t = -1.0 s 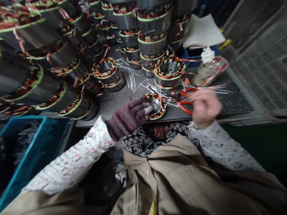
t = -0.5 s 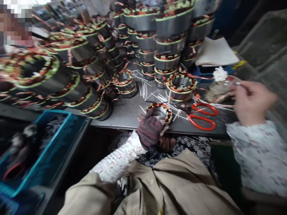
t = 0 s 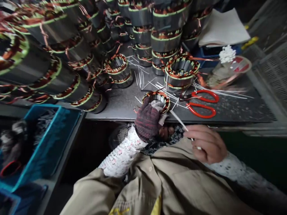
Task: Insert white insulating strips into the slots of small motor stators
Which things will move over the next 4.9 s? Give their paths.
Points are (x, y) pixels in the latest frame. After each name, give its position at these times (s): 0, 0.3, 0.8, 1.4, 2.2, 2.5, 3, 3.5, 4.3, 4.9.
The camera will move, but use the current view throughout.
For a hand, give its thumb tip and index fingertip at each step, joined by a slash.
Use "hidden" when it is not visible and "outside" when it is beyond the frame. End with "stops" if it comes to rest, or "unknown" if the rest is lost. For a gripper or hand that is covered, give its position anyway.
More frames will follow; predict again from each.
copper-wound motor stator: (156, 105) (156, 104) (156, 103) (156, 102) (163, 104) (165, 106) (161, 105) (156, 102) stops
white insulating strip: (182, 124) (177, 118) (167, 111) (174, 111) (174, 88) (173, 87) (176, 91) (170, 80) stops
white insulating strip: hidden hidden hidden hidden hidden hidden (249, 61) (177, 117) (178, 116) (170, 113)
left hand: (165, 114)/(165, 108) (166, 113)/(163, 97) (163, 109)/(165, 106) (164, 110)/(165, 107) (156, 115)/(162, 111) (161, 115)/(166, 116) (166, 117)/(166, 115) (166, 114)/(166, 105) (166, 115)/(164, 96) (166, 113)/(162, 95)
right hand: (184, 140)/(189, 141) (188, 124)/(183, 129) (170, 111)/(170, 117) (174, 116)/(180, 124) (173, 116)/(167, 115) (207, 105)/(200, 108) (246, 61)/(242, 63) (188, 129)/(183, 135) (192, 122)/(186, 130) (173, 110)/(171, 116)

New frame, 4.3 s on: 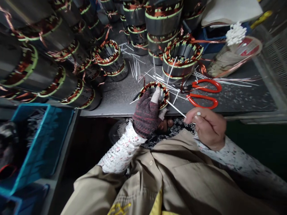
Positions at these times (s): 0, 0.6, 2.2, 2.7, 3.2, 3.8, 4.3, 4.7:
copper-wound motor stator: (154, 96) (155, 96) (155, 99) (153, 100) (155, 99) (156, 99) (152, 101) (153, 101)
red-handled scissors: (199, 92) (199, 92) (199, 92) (199, 92) (199, 92) (197, 91) (184, 106) (191, 107)
white insulating strip: (171, 72) (170, 72) (174, 75) (169, 82) (171, 81) (173, 79) (167, 84) (170, 84)
white insulating strip: (178, 110) (169, 107) hidden hidden hidden (176, 107) (163, 113) (167, 113)
left hand: (165, 109)/(163, 88) (165, 107)/(160, 87) (167, 110)/(168, 104) (165, 111)/(166, 105) unknown
right hand: (193, 116)/(187, 124) (173, 103)/(170, 110) unknown

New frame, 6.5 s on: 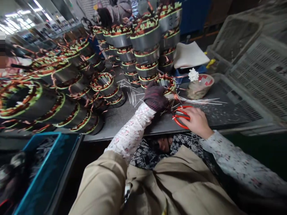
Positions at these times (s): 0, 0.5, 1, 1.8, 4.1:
copper-wound motor stator: (165, 85) (145, 120) (144, 120) (143, 120) (150, 120)
white insulating strip: hidden (198, 81) (183, 97) (156, 125) (164, 111)
left hand: (177, 95)/(168, 97) (152, 132)/(148, 126) (157, 132)/(156, 124) (152, 125)/(145, 111) (146, 127)/(149, 125)
right hand: (180, 117)/(179, 111) (199, 83)/(200, 83) unknown

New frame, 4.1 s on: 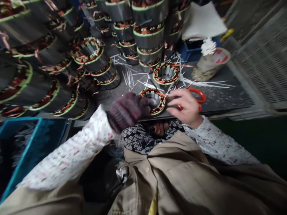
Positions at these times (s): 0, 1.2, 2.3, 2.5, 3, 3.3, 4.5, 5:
copper-wound motor stator: (152, 102) (148, 102) (147, 103) (146, 102) (151, 103) stops
white insulating strip: (169, 91) (162, 82) (163, 78) (163, 78) hidden hidden (151, 72) (152, 69)
white insulating strip: hidden (169, 115) (162, 113) (165, 111) (170, 73) (168, 76) (162, 82) (164, 80)
white insulating strip: hidden hidden hidden hidden hidden hidden (220, 60) (172, 113)
left hand: (146, 110)/(150, 108) (158, 111)/(157, 94) (156, 109)/(160, 104) (156, 110)/(155, 107) (165, 113)/(165, 108) (147, 111)/(150, 108) (162, 112)/(159, 111) (162, 113)/(159, 107)
right hand: (172, 103)/(172, 104) (183, 128)/(179, 132) (163, 112)/(168, 123) (171, 117)/(172, 127) (160, 87)/(160, 97) (163, 113)/(156, 112) (208, 70)/(202, 69) (181, 135)/(174, 136)

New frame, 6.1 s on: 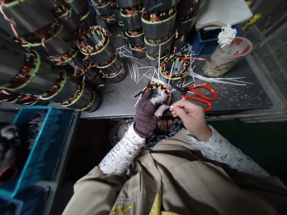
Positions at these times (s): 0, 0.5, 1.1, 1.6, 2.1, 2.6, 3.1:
copper-wound motor stator: (156, 96) (156, 96) (157, 96) (160, 97) (157, 99) (151, 102) (152, 101)
red-handled scissors: (196, 95) (196, 95) (196, 95) (196, 95) (192, 95) (180, 104) (189, 111)
white insulating strip: (159, 61) (160, 61) (160, 62) (154, 77) hidden hidden hidden
white insulating strip: (171, 73) (171, 73) (172, 73) (169, 63) (163, 67) (158, 72) hidden
white insulating strip: (170, 107) (169, 108) (177, 108) (175, 96) (175, 108) (161, 117) (164, 117)
left hand: (165, 105)/(165, 96) (164, 106)/(169, 101) (167, 106)/(169, 102) (169, 110)/(163, 111) (166, 115)/(159, 105) (160, 120)/(153, 111) (160, 120)/(153, 109)
right hand: (172, 107)/(170, 110) (172, 108)/(171, 112) (178, 108)/(181, 120) (178, 91)/(181, 105) (197, 98)/(190, 92) (172, 100)/(172, 91) (182, 107)/(176, 101)

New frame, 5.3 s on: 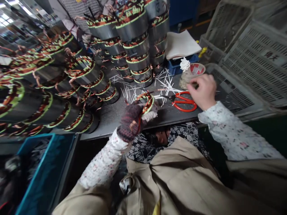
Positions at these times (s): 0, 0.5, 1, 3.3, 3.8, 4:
white insulating strip: hidden (188, 68) (188, 103) (150, 120) (151, 123) (148, 121)
right hand: (183, 85)/(186, 85) (182, 74)/(189, 70) (180, 102)/(176, 103) (152, 120)/(154, 125) (151, 123)/(159, 131) (152, 123)/(161, 132)

